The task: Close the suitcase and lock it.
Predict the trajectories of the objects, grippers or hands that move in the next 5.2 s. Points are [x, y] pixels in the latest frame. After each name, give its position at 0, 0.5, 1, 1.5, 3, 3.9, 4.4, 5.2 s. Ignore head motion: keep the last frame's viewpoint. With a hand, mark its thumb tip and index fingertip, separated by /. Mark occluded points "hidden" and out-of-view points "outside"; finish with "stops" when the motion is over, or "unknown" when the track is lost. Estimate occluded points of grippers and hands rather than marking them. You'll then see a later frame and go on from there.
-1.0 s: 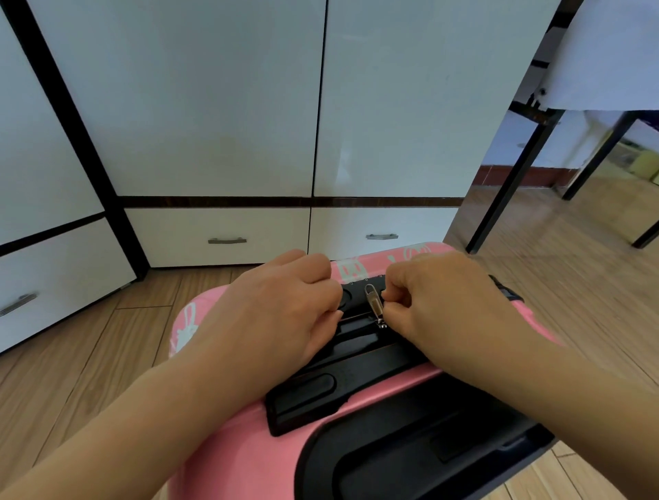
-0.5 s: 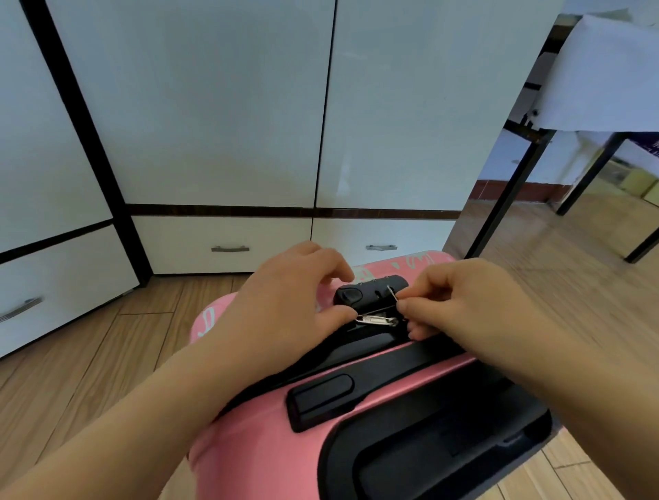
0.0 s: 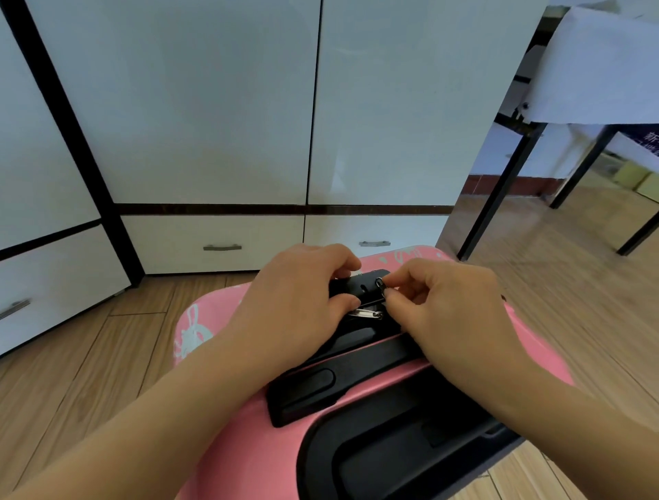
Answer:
pink rabbit-print suitcase: [360, 376] [351, 375] [347, 380] [356, 379] [358, 374] [543, 348] [616, 303] [582, 234]
left hand: [364, 293]/[369, 257] [359, 284]/[350, 267] [345, 288]/[345, 263] [347, 295]/[351, 268] [271, 284]/[251, 285] [526, 313]/[498, 276] [612, 260]/[582, 245] [609, 207]/[541, 202]
right hand: [384, 283]/[375, 283] [377, 282]/[373, 287] [330, 299]/[340, 294] [371, 275]/[374, 278] [387, 448]/[405, 281] [567, 288]/[589, 267] [654, 242]/outside [618, 197]/[624, 200]

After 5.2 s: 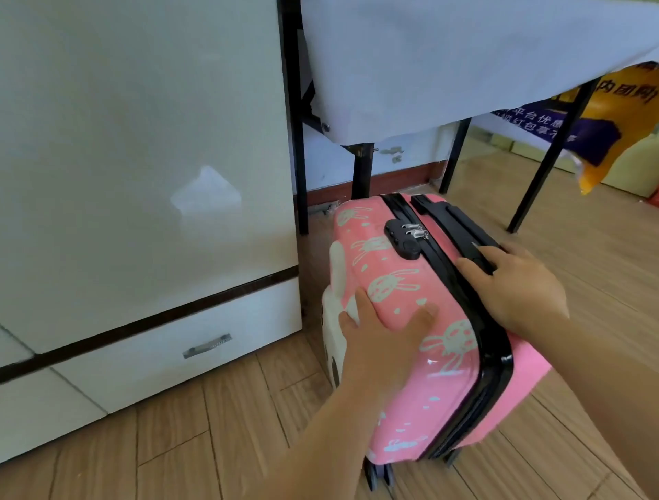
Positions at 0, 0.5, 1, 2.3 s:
pink rabbit-print suitcase: [427, 325] [466, 290] [456, 238] [415, 206]
left hand: [438, 305]/[367, 280] [440, 234]/[412, 226] [427, 201]/[411, 189] [398, 207]/[395, 181]
right hand: [460, 253]/[472, 244] [499, 223]/[508, 239] [475, 179]/[485, 173] [405, 190]/[426, 165]

